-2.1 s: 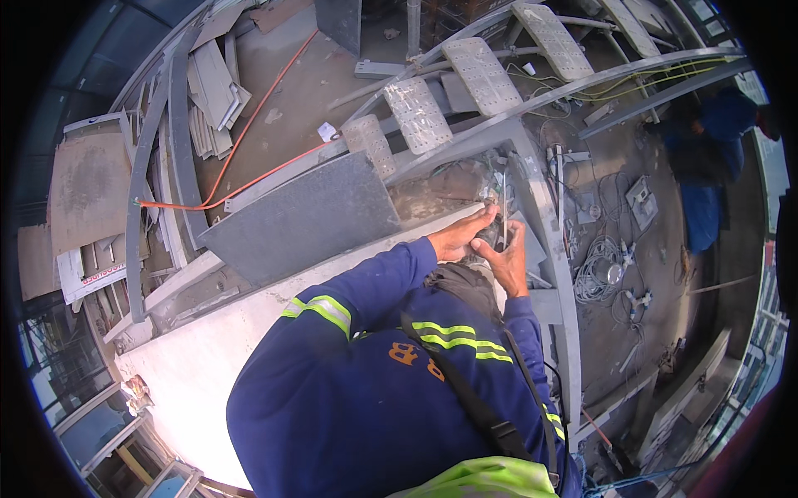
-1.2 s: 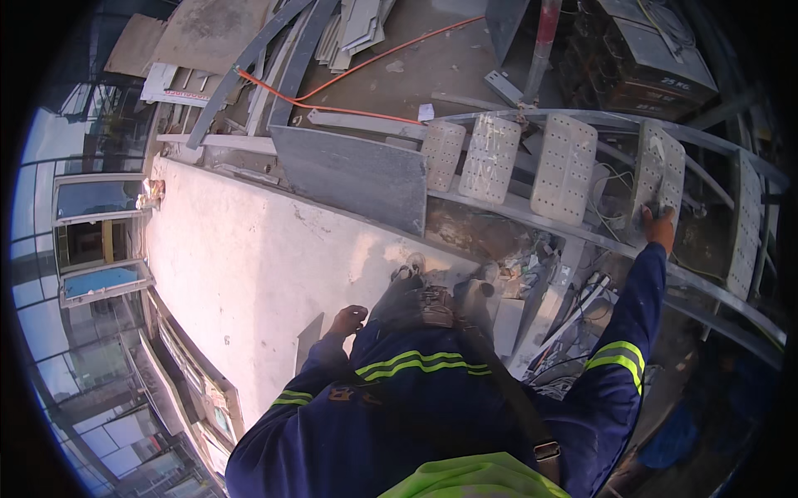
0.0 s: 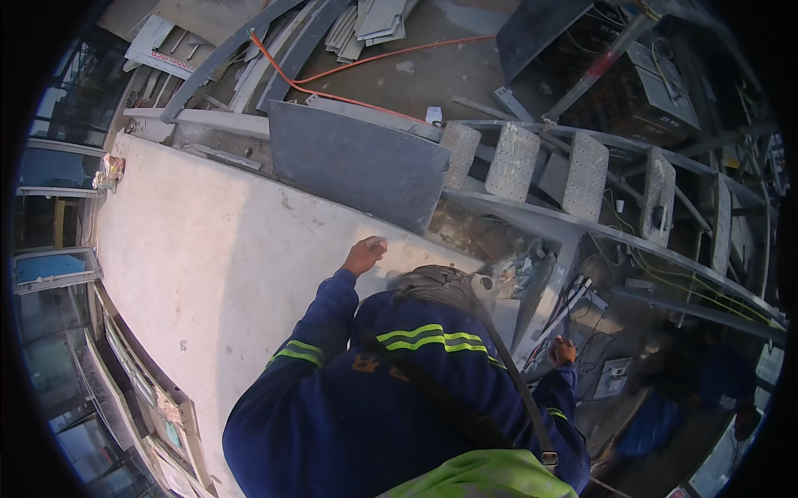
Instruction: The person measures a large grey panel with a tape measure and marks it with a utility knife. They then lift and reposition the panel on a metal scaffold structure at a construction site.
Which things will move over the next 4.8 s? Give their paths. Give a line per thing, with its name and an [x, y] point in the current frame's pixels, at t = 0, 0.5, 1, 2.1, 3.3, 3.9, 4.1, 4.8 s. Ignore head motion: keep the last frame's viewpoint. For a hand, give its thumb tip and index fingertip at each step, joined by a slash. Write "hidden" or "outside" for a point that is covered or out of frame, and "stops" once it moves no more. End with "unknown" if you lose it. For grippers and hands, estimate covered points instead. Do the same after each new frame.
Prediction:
left hand: [396, 243]/[399, 239] [308, 298]/[298, 284] [281, 266]/[282, 267] [334, 170]/[351, 159] [349, 218]/[351, 218] [371, 202]/[372, 200] [386, 224]/[389, 222] [395, 229]/[397, 224]
right hand: [570, 336]/[567, 341] [478, 304]/[477, 306] [358, 143]/[362, 145] [343, 268]/[347, 270] [275, 271]/[279, 262] [332, 311]/[336, 301] [356, 317]/[359, 318] [383, 330]/[381, 328]

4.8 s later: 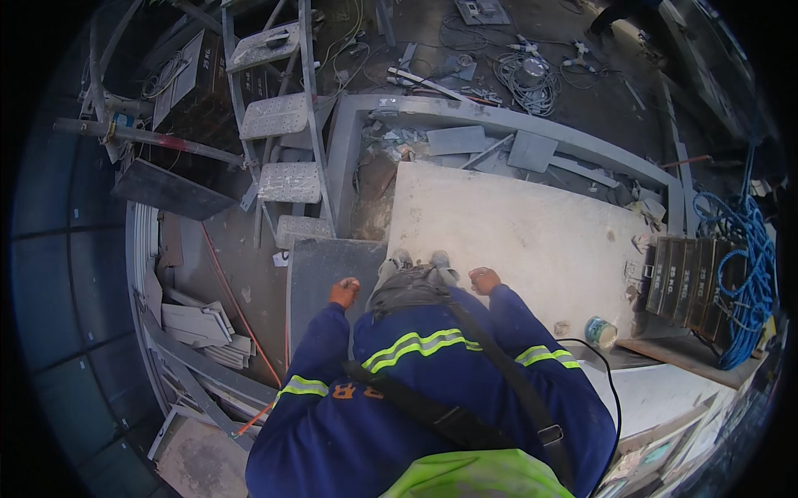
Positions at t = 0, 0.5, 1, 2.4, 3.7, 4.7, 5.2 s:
large grey rectangular panel: [329, 284] [329, 284] [329, 284] [302, 354] [307, 392] [329, 362] [337, 359]
left hand: [358, 281]/[356, 280] [356, 312]/[355, 310] [335, 356]/[337, 353] [373, 398]/[376, 402] [333, 424]/[333, 428] [352, 430]/[360, 438] [361, 435]/[371, 443]
right hand: [468, 271]/[469, 273] [462, 236]/[463, 239] [422, 261]/[427, 259] [303, 324]/[288, 316] [348, 350]/[342, 345] [361, 246]/[367, 232] [378, 232]/[391, 221]

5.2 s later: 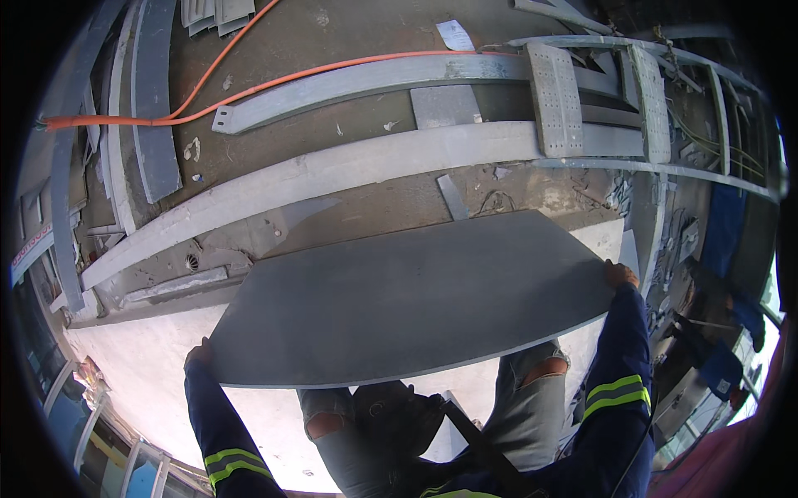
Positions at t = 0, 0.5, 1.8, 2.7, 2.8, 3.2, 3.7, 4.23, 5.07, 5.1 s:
large grey rectangular panel: [411, 299] [441, 351] [555, 446] [594, 415] [592, 414] [593, 405] [588, 389] [595, 379] [612, 400] [611, 401]
left hand: [204, 337]/[203, 352] [190, 383]/[194, 400] [314, 344]/[192, 312] [667, 262]/[662, 237] [666, 261]/[661, 237] [660, 248]/[654, 224] [641, 238]/[631, 218] [645, 256]/[642, 233] [637, 348]/[640, 340] [636, 346]/[637, 339]
right hand: [609, 256]/[616, 266] [630, 294]/[631, 305] [578, 455]/[571, 458] [545, 480]/[535, 485] [544, 476]/[534, 481] [554, 462]/[544, 468] [555, 449]/[545, 456] [557, 448]/[549, 453] [584, 439]/[593, 429] [580, 445]/[589, 435]

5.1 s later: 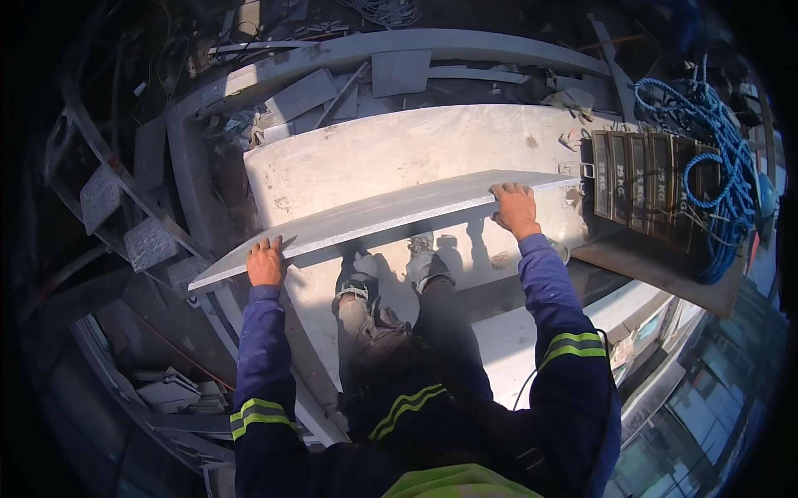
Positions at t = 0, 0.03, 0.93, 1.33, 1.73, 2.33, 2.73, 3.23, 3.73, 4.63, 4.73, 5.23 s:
large grey rectangular panel: [389, 212] [391, 213] [394, 248] [377, 251] [362, 241] [345, 256] [343, 248] [339, 228] [341, 185] [315, 143] [319, 142] [319, 153]
left hand: [279, 254]/[277, 239] [278, 255]/[277, 242] [292, 304]/[294, 287] [291, 304]/[295, 286] [184, 287]/[187, 277] [199, 313]/[212, 315] [187, 292]/[209, 292] [171, 265]/[191, 261] [189, 193]/[197, 195] [214, 111]/[216, 116] [223, 106]/[224, 112] [235, 105]/[234, 114]
right hand: [483, 220]/[482, 191] [497, 222]/[499, 191] [557, 240]/[562, 250] [493, 250]/[506, 226] [399, 275]/[388, 256] [414, 288]/[396, 271] [412, 269]/[396, 256] [382, 234]/[387, 221] [364, 178]/[391, 151] [343, 220]/[356, 206] [359, 249]/[372, 243] [366, 308]/[374, 310]

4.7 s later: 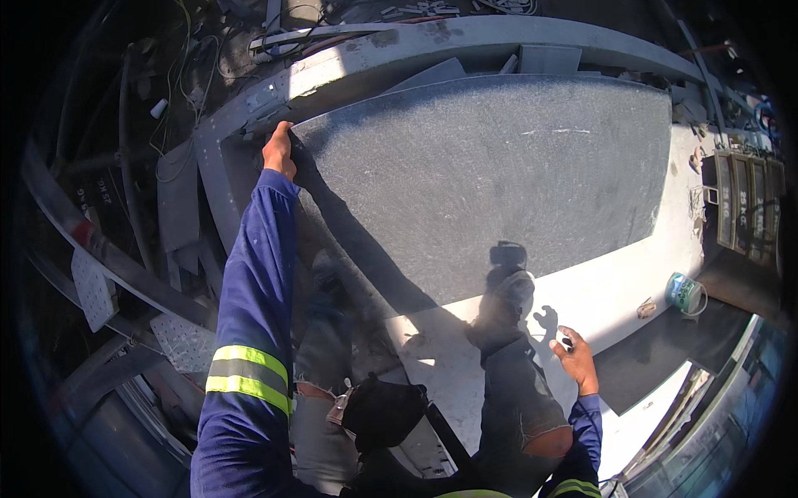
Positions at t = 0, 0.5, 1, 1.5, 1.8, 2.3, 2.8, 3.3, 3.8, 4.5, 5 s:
large grey rectangular panel: [480, 181] [463, 200] [529, 160] stops
left hand: [288, 122]/[289, 133] [303, 123]/[301, 138] [299, 267]/[302, 273] [254, 243]/[258, 246] [236, 168]/[243, 172] [287, 360]/[275, 330] [278, 462]/[261, 427] [353, 406]/[326, 354] [267, 256]/[274, 259] [428, 250]/[379, 254] outside
right hand: [551, 342]/[560, 327] [544, 406]/[547, 402] [532, 451]/[530, 446] [492, 471]/[491, 463] [498, 460]/[494, 452] [598, 407]/[593, 403] [649, 422]/[648, 398] [637, 432]/[636, 408] unknown

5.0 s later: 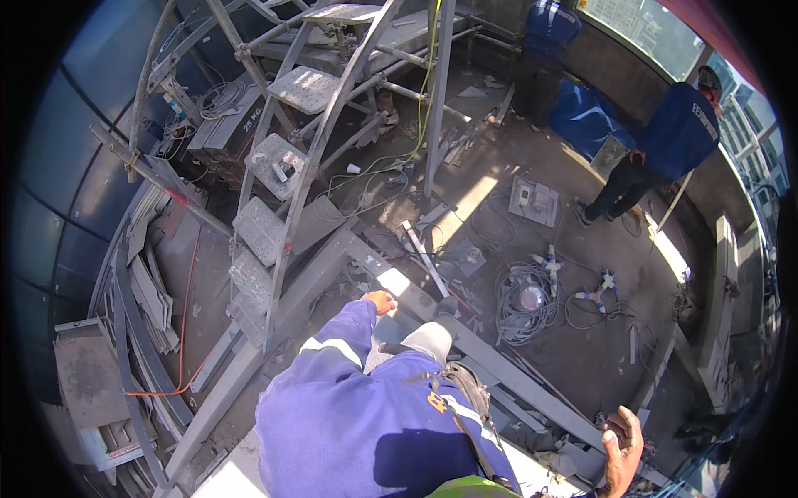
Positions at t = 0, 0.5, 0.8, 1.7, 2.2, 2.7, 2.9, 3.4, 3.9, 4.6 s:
slim silver utility knife: [279, 169] [279, 169] [279, 169] [291, 194] [460, 162] [521, 151] [520, 130] [479, 63] [437, 24] outside
left hand: [383, 304]/[378, 298] [333, 199]/[334, 203] [271, 201]/[272, 210] [305, 201]/[304, 204] [462, 175]/[462, 181] [519, 153]/[514, 161] [513, 132]/[509, 134] [456, 101]/[448, 104] [460, 99]/[454, 106] [509, 146]/[511, 150]
right hand: [602, 428]/[614, 407] [509, 392]/[507, 392] [563, 298]/[561, 301] [516, 274]/[519, 281] [522, 227]/[524, 235] [525, 144]/[520, 147] [530, 117]/[526, 119] [484, 72]/[480, 69] [431, 23]/[429, 23] outside

